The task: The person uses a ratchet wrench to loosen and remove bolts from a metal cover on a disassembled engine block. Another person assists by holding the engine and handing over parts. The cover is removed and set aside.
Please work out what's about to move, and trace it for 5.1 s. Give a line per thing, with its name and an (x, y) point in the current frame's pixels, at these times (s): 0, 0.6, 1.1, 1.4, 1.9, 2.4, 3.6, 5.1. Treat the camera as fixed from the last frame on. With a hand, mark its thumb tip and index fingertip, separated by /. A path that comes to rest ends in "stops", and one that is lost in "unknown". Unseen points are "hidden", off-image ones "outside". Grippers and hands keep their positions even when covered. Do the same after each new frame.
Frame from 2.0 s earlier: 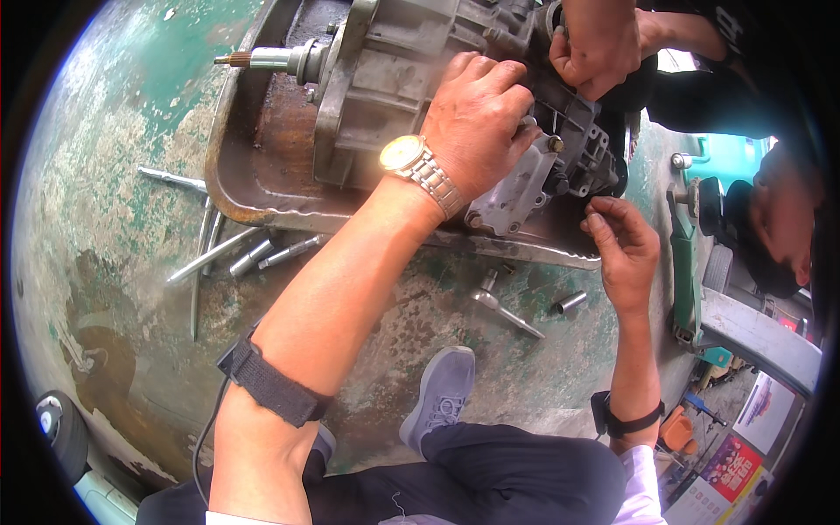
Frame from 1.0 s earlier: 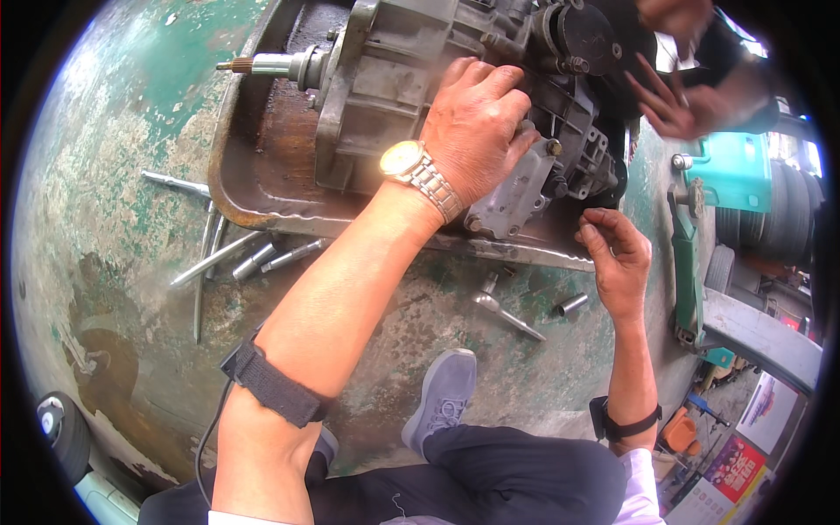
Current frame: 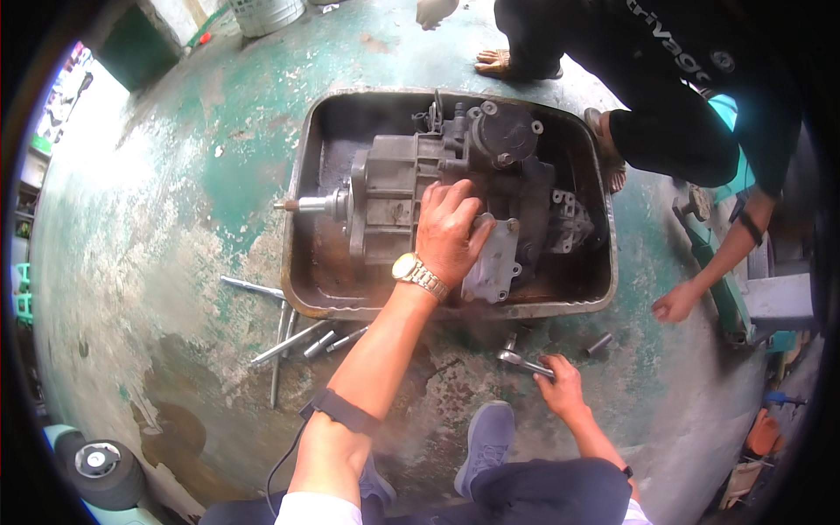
grey metal gearbox housing: (446, 199) (450, 208) (447, 218) (444, 222) (446, 223) (455, 220) (445, 212) (454, 207)
left hand: (488, 224)/(478, 209) (471, 142)/(455, 129) (504, 117)/(448, 121) (508, 116)/(458, 128) (501, 122)/(471, 131) (484, 120)/(463, 129) (442, 118)/(443, 109) (435, 265)/(432, 267)
right hand: (537, 376)/(542, 361) (548, 277)/(560, 253) (484, 169)/(528, 132) (481, 161)/(531, 134) (488, 178)/(530, 132) (480, 185)/(526, 134) (515, 146)/(513, 128) (525, 368)/(526, 362)

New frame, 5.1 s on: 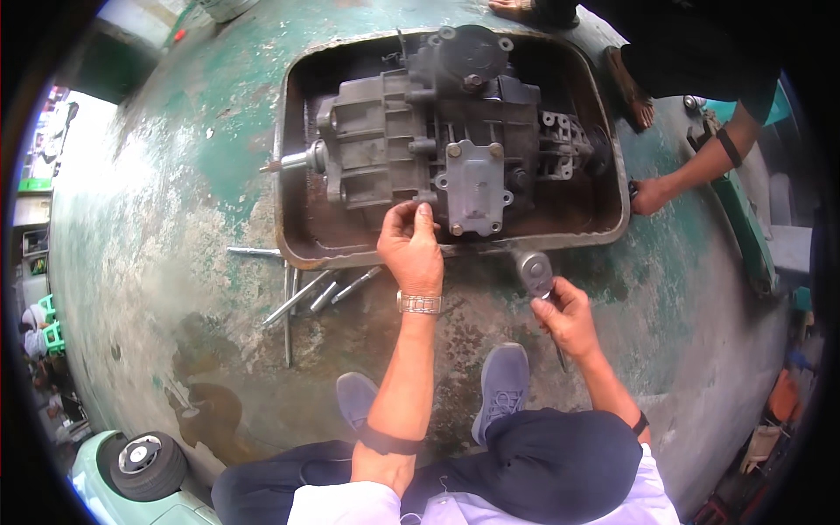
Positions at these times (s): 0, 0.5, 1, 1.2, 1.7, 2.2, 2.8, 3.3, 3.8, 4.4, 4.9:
chrome ratchet wrench: (546, 304) (509, 279) (486, 286) (492, 281) (492, 280) (504, 265) (541, 227) (341, 228) (424, 284) (464, 278) (517, 278)
left hand: (422, 203)/(421, 205) (451, 229)/(450, 222) (454, 235)/(453, 224) (461, 235)/(457, 229) (488, 247)/(455, 227) (483, 246)/(452, 224) (487, 244)/(458, 225) (486, 242)/(474, 240) (484, 263)/(486, 262) (482, 336)/(484, 342) (448, 249)/(438, 236)
right hand: (531, 307)/(533, 301) (511, 261)/(495, 268) (477, 273)/(477, 280) (483, 269)/(479, 275) (481, 266)/(477, 275) (495, 276)/(496, 273) (620, 196)/(612, 203) (368, 241)/(368, 233) (437, 308)/(435, 298) (461, 301)/(459, 287) (491, 290)/(500, 274)

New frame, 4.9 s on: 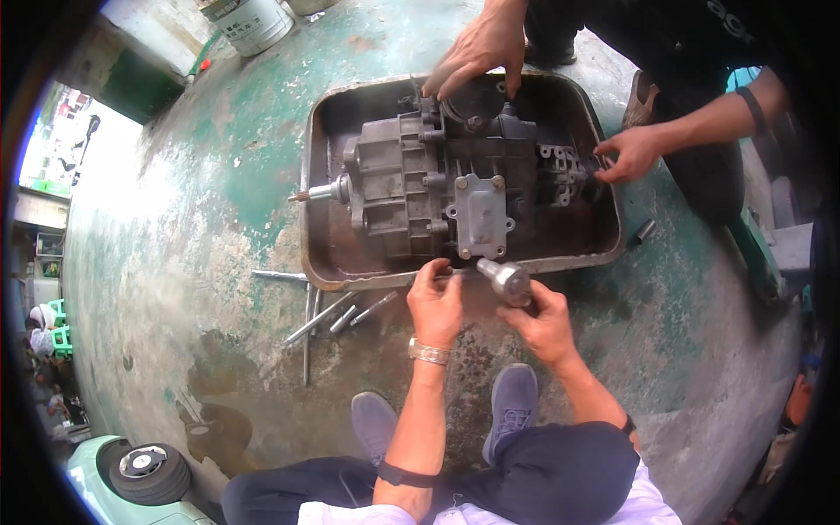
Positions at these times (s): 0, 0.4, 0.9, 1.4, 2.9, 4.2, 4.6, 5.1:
chrome ratchet wrench: (521, 297) (547, 327) (547, 315) (544, 238) (521, 237) (508, 250) (509, 243) (508, 253)
left hand: (459, 273)/(449, 262) (465, 257)/(460, 249) (463, 252)/(446, 255) (468, 253)/(450, 261) (465, 232)/(451, 241) (510, 366)/(501, 359) (498, 349)/(491, 345) (525, 238)/(530, 212)
right hand: (497, 308)/(505, 294) (528, 332)/(531, 326) (530, 318)/(532, 310) (547, 221)/(530, 221) (525, 212)/(511, 220) (509, 206)/(492, 216) (508, 209)/(491, 222) (497, 270)/(484, 281)

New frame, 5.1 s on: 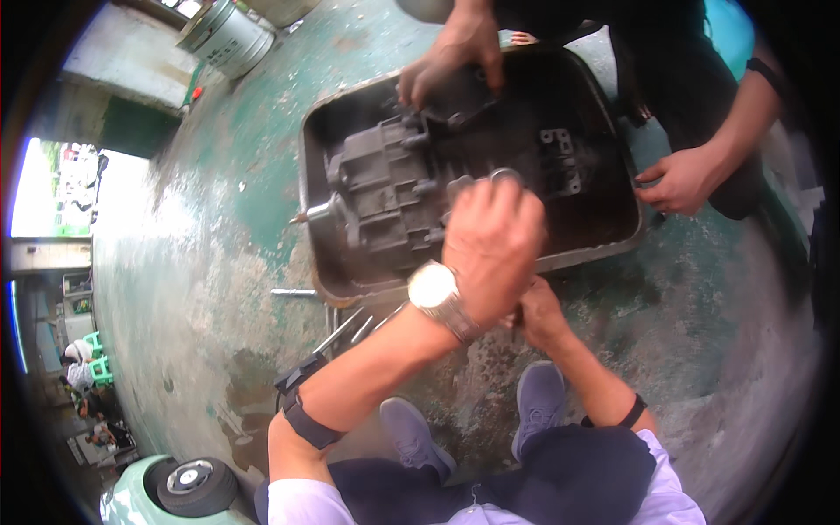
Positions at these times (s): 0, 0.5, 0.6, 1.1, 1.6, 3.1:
chrome ratchet wrench: (514, 256) (507, 249) (507, 248) (514, 243) (517, 256) (548, 174)
left hand: (527, 241)/(529, 214) (524, 187)/(510, 194) (523, 185)/(508, 194) (534, 183)/(516, 183) (522, 189)/(510, 194) (525, 187)/(502, 170)
right hand: (507, 272)/(496, 284) (500, 276)/(491, 298) (501, 277)/(494, 300) (506, 285)/(504, 294) (489, 328)/(509, 313) (589, 159)/(579, 151)

